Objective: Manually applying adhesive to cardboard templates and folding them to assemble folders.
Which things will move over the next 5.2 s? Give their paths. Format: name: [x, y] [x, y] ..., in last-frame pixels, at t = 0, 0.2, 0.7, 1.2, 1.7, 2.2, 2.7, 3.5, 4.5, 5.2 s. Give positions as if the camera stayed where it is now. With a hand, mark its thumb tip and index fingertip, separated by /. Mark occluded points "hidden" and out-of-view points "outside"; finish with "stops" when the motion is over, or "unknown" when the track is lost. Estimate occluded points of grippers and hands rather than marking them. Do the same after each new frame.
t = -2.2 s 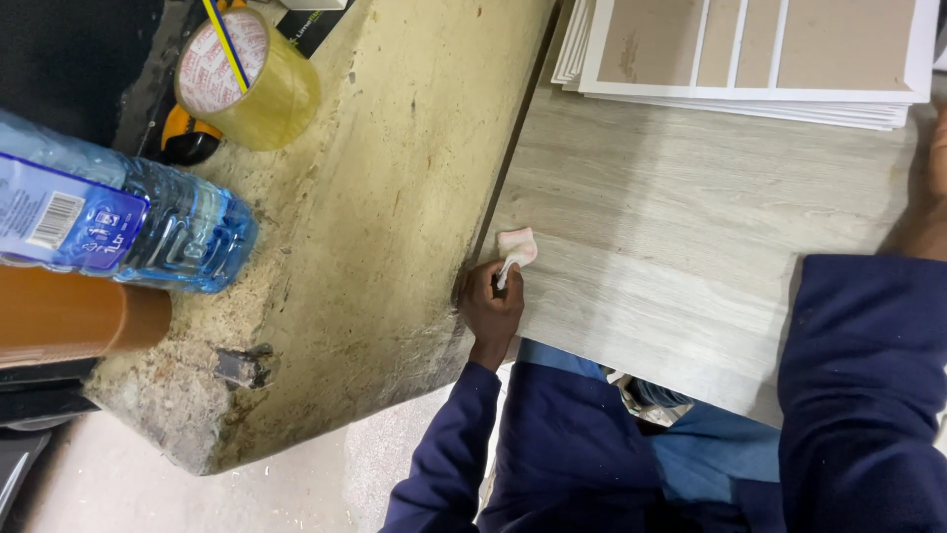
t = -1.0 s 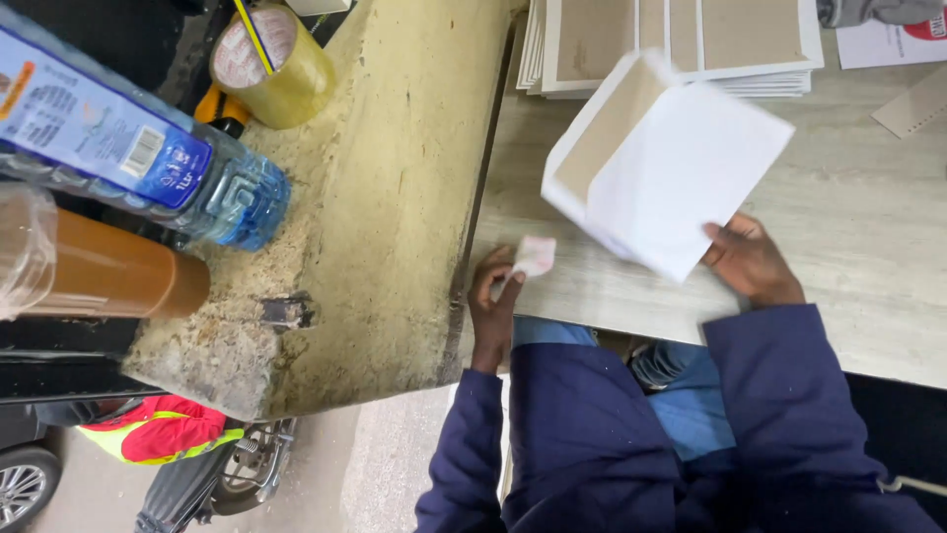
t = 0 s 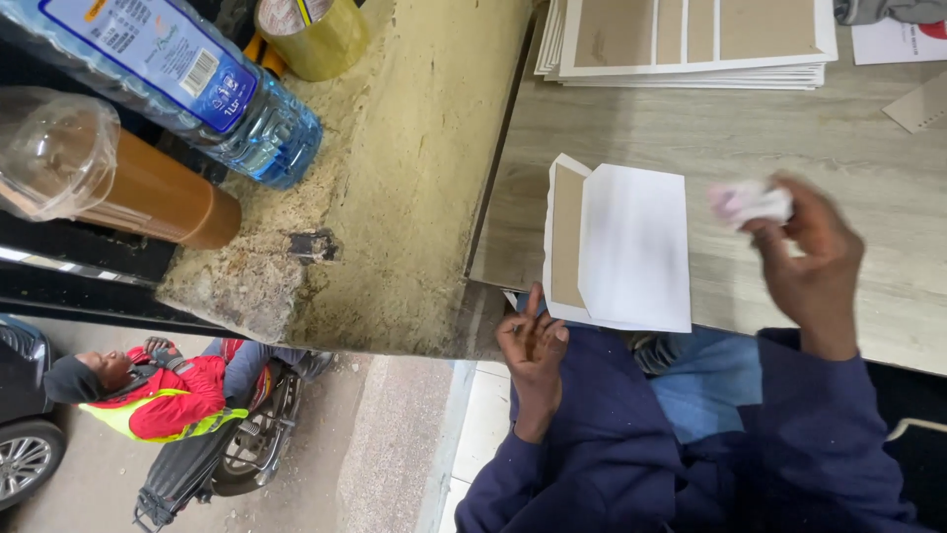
small white and pink sock: [749, 204] [830, 165] [828, 156] stops
white-edged cardboard folder template: [617, 246] [619, 248] [640, 242] [642, 234] [648, 235] [645, 236] [648, 242] [650, 244] [645, 245] [661, 258]
left hand: [562, 330]/[529, 322] [582, 315]/[551, 289] [595, 293]/[599, 268] [593, 292]/[617, 300] [608, 287]/[611, 296] [603, 288]/[607, 299] [596, 302]/[601, 302] [590, 303]/[597, 290] [584, 304]/[593, 301] [566, 305]/[579, 312]
right hand: [752, 225]/[778, 188] [726, 270]/[783, 208] [641, 306]/[625, 276] [650, 296]/[633, 275] [660, 300]/[641, 274] [661, 297]/[642, 272] [671, 299]/[653, 270] [675, 300]/[663, 273] [692, 295]/[680, 269] [758, 288]/[756, 273]

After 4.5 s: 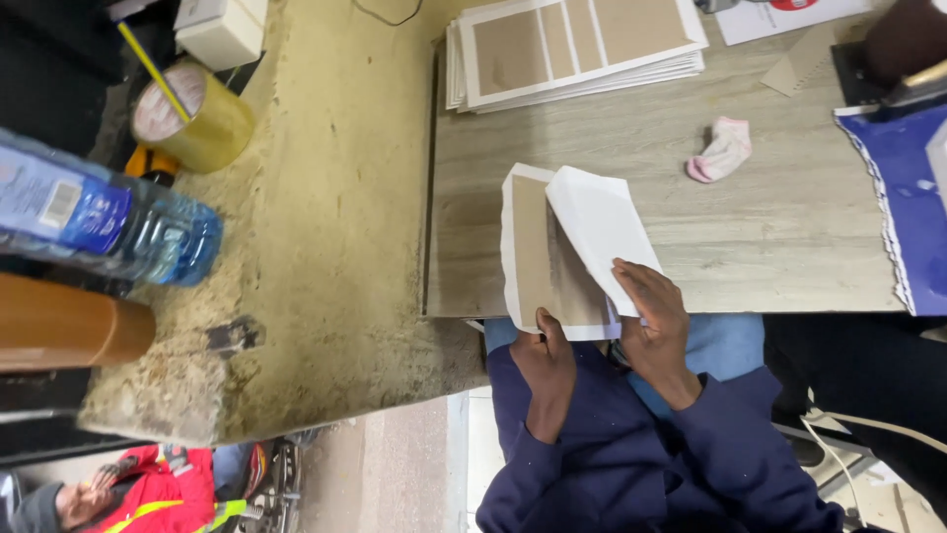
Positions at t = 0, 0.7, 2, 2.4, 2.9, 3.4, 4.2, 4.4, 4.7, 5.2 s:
white-edged cardboard folder template: [580, 252] [598, 260] [606, 260] [602, 255] [597, 241] stops
left hand: [540, 319]/[548, 313] [522, 324]/[536, 327] [483, 213]/[483, 210] [488, 219]/[478, 202] [491, 201]/[485, 191] [531, 193]/[520, 185] [573, 196]/[577, 179] [570, 200]/[575, 179] [570, 199]/[578, 190] [571, 202]/[575, 192]
right hand: [630, 293]/[612, 270] [691, 270]/[686, 257] [706, 181]/[704, 179] [704, 182]/[698, 170] [655, 181]/[663, 161] [581, 209]/[588, 164] [592, 205]/[596, 198] [592, 201]/[595, 196] [585, 202]/[594, 171] [592, 202]/[593, 191]

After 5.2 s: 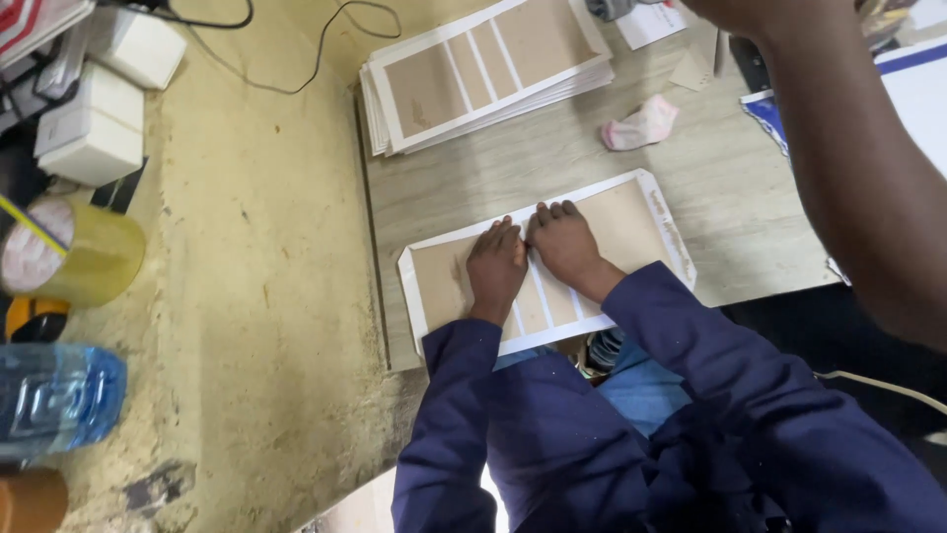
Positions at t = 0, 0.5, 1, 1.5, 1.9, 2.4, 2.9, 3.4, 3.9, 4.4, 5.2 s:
small white and pink sock: [641, 126] [641, 126] [641, 126] [641, 126] [641, 126] [641, 126] [641, 126] [641, 126] [641, 126] [538, 196] [537, 201]
left hand: [516, 237]/[518, 227] [515, 238]/[516, 229] [494, 246]/[471, 222] [476, 248]/[475, 238] [467, 252]/[445, 230] [458, 253]/[447, 243] [457, 256]/[447, 244] [456, 256]/[446, 245] [461, 256]/[453, 233] stops
right hand: [536, 232]/[536, 221] [533, 237]/[543, 198] [523, 236]/[547, 216] [525, 235]/[552, 198] [530, 232]/[555, 211] [540, 224]/[578, 185] [554, 222]/[588, 199] [553, 222]/[548, 199] [562, 211]/[555, 202] [542, 196]/[543, 195] [540, 201]/[543, 196]

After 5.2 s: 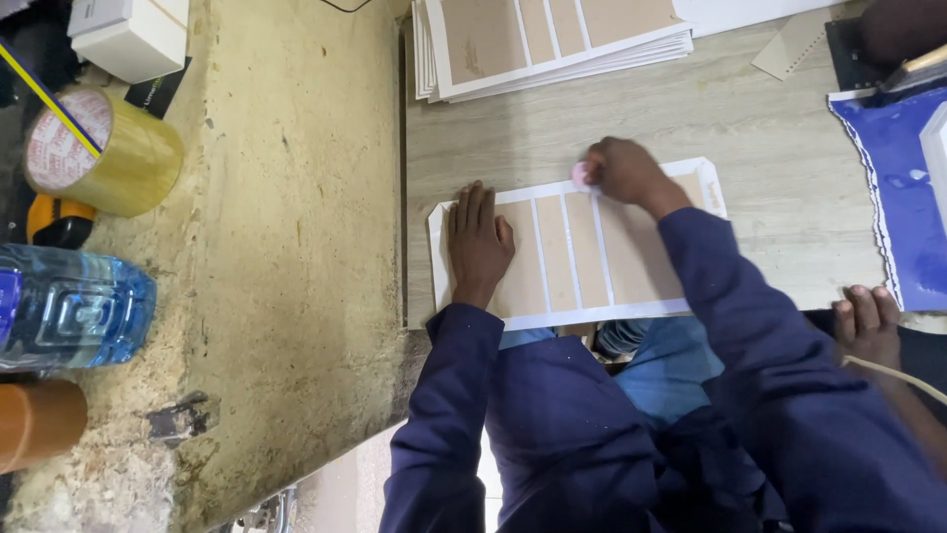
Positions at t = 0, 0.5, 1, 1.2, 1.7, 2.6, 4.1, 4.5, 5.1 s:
small white and pink sock: [583, 175] [656, 162] [527, 184] [499, 181] [594, 90] [609, 99] stops
white-edged cardboard folder template: [584, 249] [583, 248] [585, 242] [588, 238] [589, 251] [639, 357] [599, 234] [594, 235] [591, 238]
left hand: [500, 218]/[493, 194] [498, 215]/[493, 196] [499, 213]/[496, 198] [497, 214]/[500, 206] [566, 351]/[581, 369] [539, 306]/[536, 293] [468, 211]/[464, 208] [480, 193]/[475, 186] [504, 191]/[506, 184]
right hand: [588, 175]/[591, 170] [657, 164]/[659, 160] [530, 185]/[533, 178] [502, 181]/[507, 169] [590, 147]/[600, 95] [574, 336]/[553, 285] [703, 133]/[702, 118] [678, 161]/[670, 144] [566, 199]/[571, 159]

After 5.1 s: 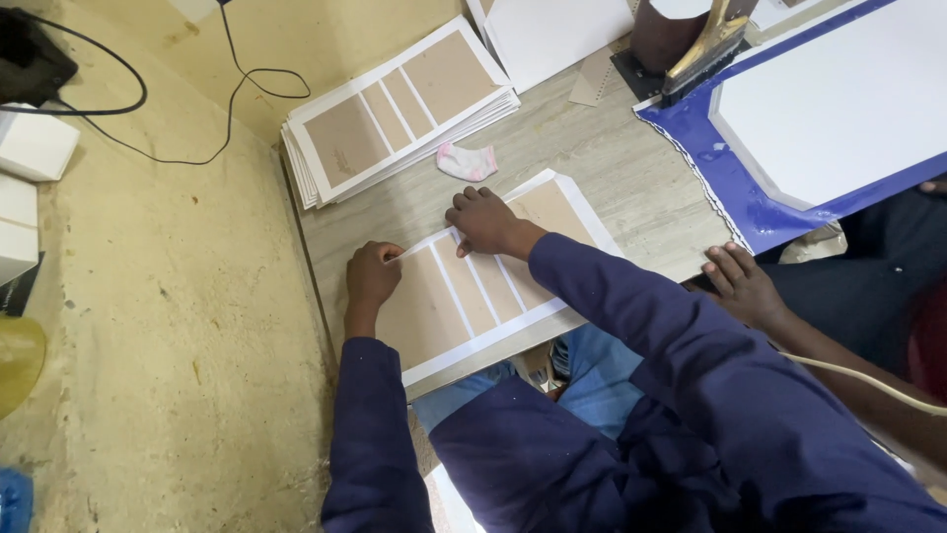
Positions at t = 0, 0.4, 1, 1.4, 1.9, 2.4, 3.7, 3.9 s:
small white and pink sock: [466, 161] [466, 161] [466, 161] [466, 161] [466, 161] [466, 161] [466, 161] [444, 155]
left hand: [401, 261]/[403, 254] [444, 239]/[445, 237] [451, 250]/[440, 229] [448, 250]/[445, 240] [439, 255]/[435, 241] [419, 264]/[411, 256] [389, 277]/[382, 266] [392, 274]/[381, 252]
right hand: [457, 250]/[451, 215] [458, 251]/[461, 226] [469, 247]/[468, 242] [460, 246]/[464, 223] [464, 246]/[468, 238] [462, 237]/[478, 202] [496, 219]/[516, 203] [476, 185]/[454, 162]

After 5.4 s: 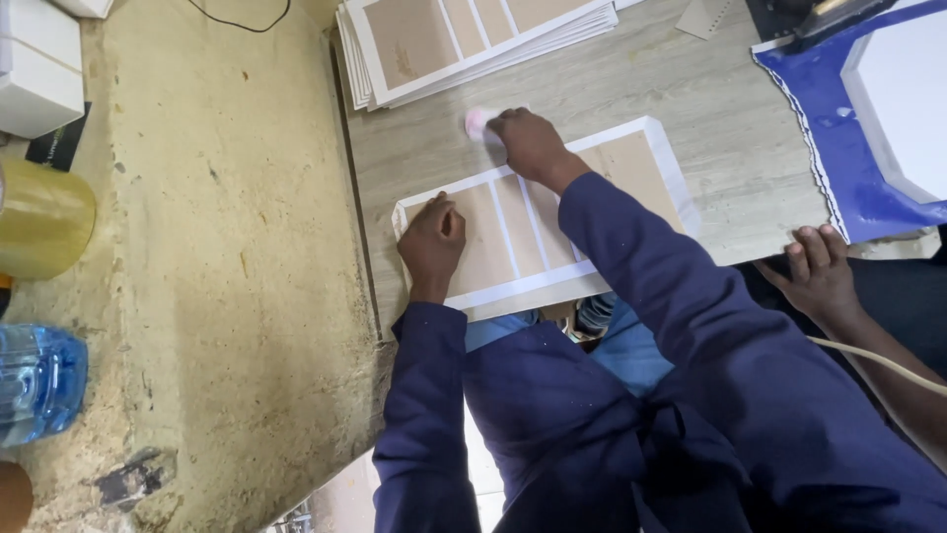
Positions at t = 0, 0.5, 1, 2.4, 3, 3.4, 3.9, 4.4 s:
small white and pink sock: [479, 123] [500, 83] stops
white-edged cardboard folder template: [545, 219] [565, 270] [559, 293] [546, 255] [534, 257] stops
left hand: [452, 213]/[453, 205] [461, 350]/[465, 361] [400, 225]/[388, 216] [440, 148]/[443, 154] [432, 149]/[430, 148] stops
right hand: [507, 146]/[490, 128] [528, 234]/[522, 193] [558, 222]/[576, 221] [551, 100]/[548, 100] [546, 104]/[544, 105] [547, 109]/[545, 107] [550, 100]/[549, 112] [548, 104]/[555, 117]

